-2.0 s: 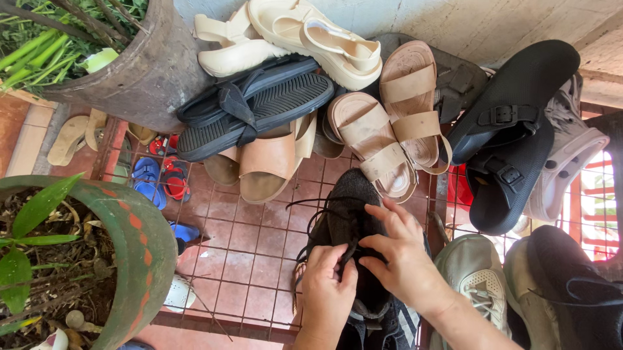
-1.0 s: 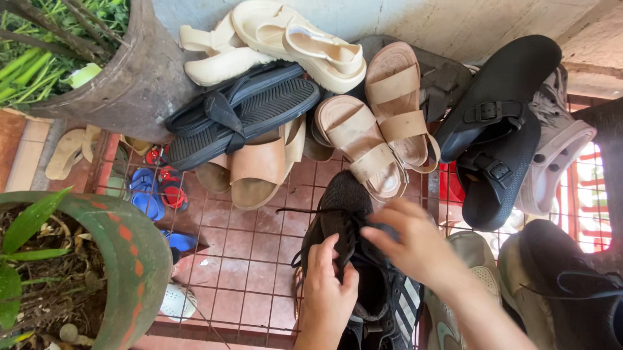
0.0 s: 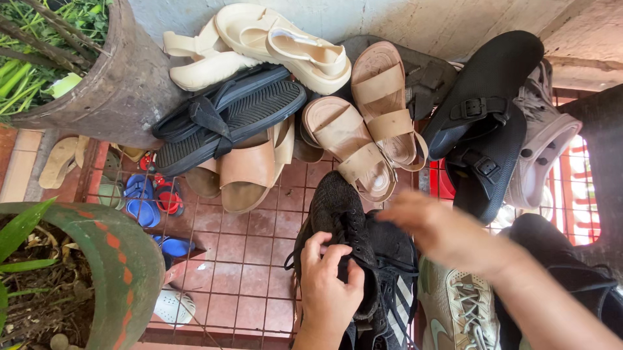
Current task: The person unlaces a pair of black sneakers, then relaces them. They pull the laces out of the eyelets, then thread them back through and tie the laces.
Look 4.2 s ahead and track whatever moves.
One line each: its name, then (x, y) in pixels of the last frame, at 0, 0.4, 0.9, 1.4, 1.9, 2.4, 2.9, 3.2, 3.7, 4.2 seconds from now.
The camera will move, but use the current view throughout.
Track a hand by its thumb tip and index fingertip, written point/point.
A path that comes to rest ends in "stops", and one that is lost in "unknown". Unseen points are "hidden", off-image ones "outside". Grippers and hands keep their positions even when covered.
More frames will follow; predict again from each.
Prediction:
dark round shoelace: (352, 233) (357, 239) (356, 240) (353, 240) (309, 261) (349, 240) (344, 223) (339, 222) (354, 233) (352, 243)
left hand: (353, 262)/(346, 249) (358, 259)/(347, 250) (358, 259)/(352, 246) (344, 275)/(338, 276) (276, 247)/(270, 233) (342, 255)/(354, 241) (340, 223)/(339, 215) (345, 211)/(339, 219) (304, 238)/(304, 222) (325, 247)/(322, 245)
right hand: (412, 228)/(385, 215) (375, 246)/(368, 240) (372, 251)/(365, 244) (367, 266)/(370, 227) (364, 263)/(377, 241) (359, 267)/(360, 261) (351, 210)/(355, 213) (349, 223)/(356, 212) (409, 243)/(406, 230) (376, 249)/(384, 248)

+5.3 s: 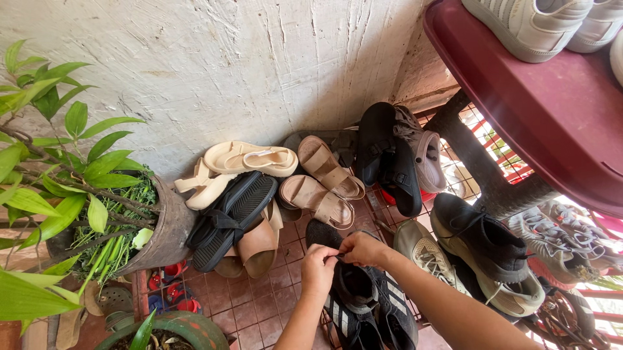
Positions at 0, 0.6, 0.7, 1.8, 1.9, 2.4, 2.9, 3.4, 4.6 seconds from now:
black knit sneaker: (348, 270) (348, 270) (348, 270) (472, 258) (467, 256) (467, 275) stops
black sneaker with white stripes: (391, 303) (391, 303) (391, 303) (391, 303) (391, 303) (396, 299) (385, 288) (350, 299) (348, 304)
black sneaker with white stripes: (346, 319) (346, 319) (346, 319) (346, 319) (346, 319) (350, 307) (343, 299) (309, 309) (310, 319)
dark round shoelace: (340, 256) (343, 256) (344, 261) (473, 269) stops
flat black shoelace: hidden hidden hidden (327, 277) (327, 277) (327, 277) (327, 277) (327, 277) (299, 305)
left hand: (335, 257)/(334, 252) (330, 268)/(322, 273) (324, 276)/(317, 277) (500, 300)/(462, 265) (489, 297)/(452, 265) (359, 319)/(347, 301) (373, 325)/(345, 287) (334, 334)/(311, 298) (172, 329)/(174, 314)
right hand: (343, 259)/(342, 257) (354, 247)/(356, 249) (360, 249)/(362, 246) (516, 296)/(509, 264) (510, 290)/(503, 260) (388, 299)/(375, 275) (366, 285)/(366, 269) (339, 295)/(338, 278) (379, 283)/(376, 283)

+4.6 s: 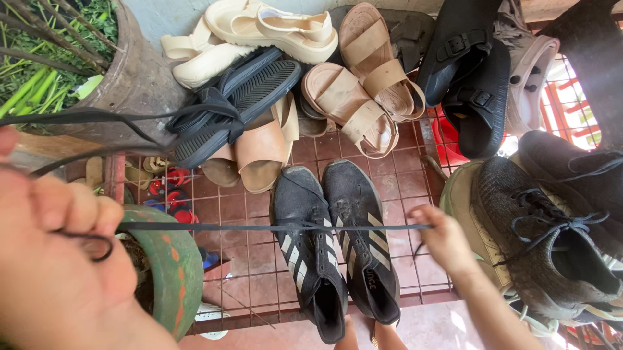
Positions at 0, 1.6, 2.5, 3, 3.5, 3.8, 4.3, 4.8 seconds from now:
black sneaker with white stripes: (360, 238) (360, 238) (363, 226) (387, 233) (396, 229) (423, 210) (423, 210) (400, 234)
flat black shoelace: (297, 227) (252, 238) (322, 229) stops
flat black shoelace: (349, 214) hidden (408, 190) (412, 173) (275, 163) (298, 169) (301, 159) (283, 191)
left hand: (36, 159)/(50, 138) (227, 279)/(223, 282) (379, 256)/(357, 220) (350, 212)/(344, 189) (254, 163)/(253, 160) (308, 155)/(295, 142) (326, 201)/(321, 191) (381, 203)/(381, 202)

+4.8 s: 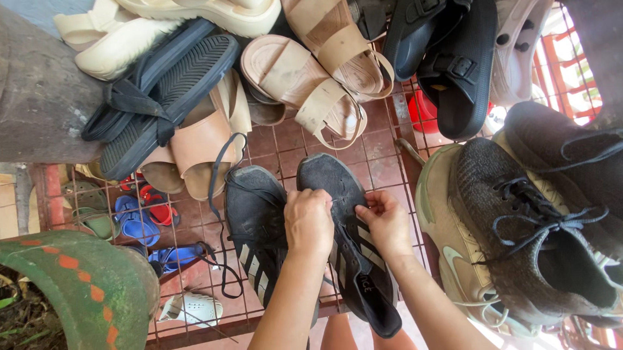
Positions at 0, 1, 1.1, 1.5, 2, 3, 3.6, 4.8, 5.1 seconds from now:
flat black shoelace: (218, 199) (211, 199) (213, 198) (212, 197) (211, 199) (377, 165) (340, 194) (330, 202) (330, 199)
left hand: (330, 204)/(329, 203) (333, 199)/(335, 200) (335, 198)/(336, 199) (341, 195)/(339, 195) (341, 201)/(341, 197) (337, 202)/(331, 189) (328, 206)/(328, 193) (292, 221)/(290, 214) (282, 221)/(281, 214)
right hand: (355, 210)/(363, 199) (355, 206)/(359, 199) (355, 206)/(358, 199) (359, 199)/(360, 187) (354, 202)/(356, 191) (448, 119)/(445, 126) (354, 194)/(352, 187) (367, 170)/(368, 160) (367, 153)/(369, 145)

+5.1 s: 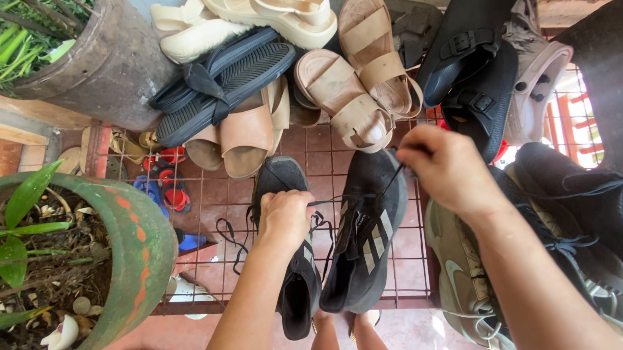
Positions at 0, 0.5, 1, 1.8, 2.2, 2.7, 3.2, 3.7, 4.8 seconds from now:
black sneaker with white stripes: (365, 229) (385, 229) (385, 229) (385, 229) (385, 229) (385, 229) (385, 229) (368, 234) (360, 236)
flat black shoelace: (360, 196) (351, 181) (345, 172) (385, 176) (403, 177) (391, 178) (401, 181) (422, 176) (410, 176)
left hand: (310, 211)/(310, 205) (346, 186)/(341, 183) (335, 179)/(331, 175) (394, 191)/(397, 160) (349, 201)/(347, 194) (381, 186)/(374, 177) (386, 202)/(353, 176) (359, 211)/(339, 187) (353, 211)/(341, 190)
right hand: (403, 158)/(405, 152) (373, 182)/(368, 164) (376, 174)/(372, 146) (402, 187)/(397, 179) (471, 157)/(465, 145) (415, 188)/(400, 183) (407, 185)/(399, 186) (359, 191)/(358, 187) (358, 190)/(358, 188)

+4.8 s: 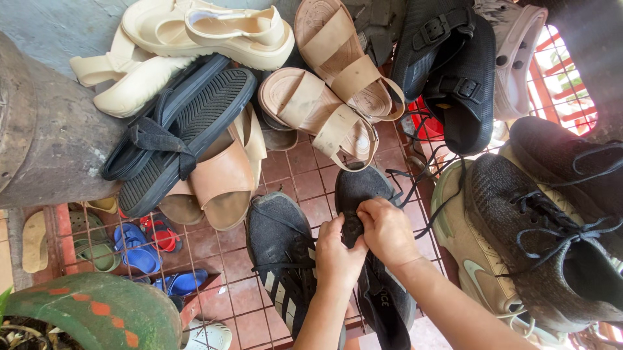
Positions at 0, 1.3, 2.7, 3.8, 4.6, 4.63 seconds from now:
black sneaker with white stripes: (375, 258) (374, 258) (374, 251) (386, 256) (393, 269) (393, 269)
flat black shoelace: (414, 185) (412, 185) (417, 182) (428, 183) (351, 248) (347, 251)
left hand: (363, 235)/(344, 213) (362, 235)/(344, 214) (368, 232)/(346, 212) (360, 213)/(352, 217) outside unknown
right hand: (362, 211)/(361, 208) (360, 213)/(360, 212) (371, 218)/(373, 213) (391, 227)/(382, 214) (424, 190)/(417, 182) (429, 184)/(426, 174)

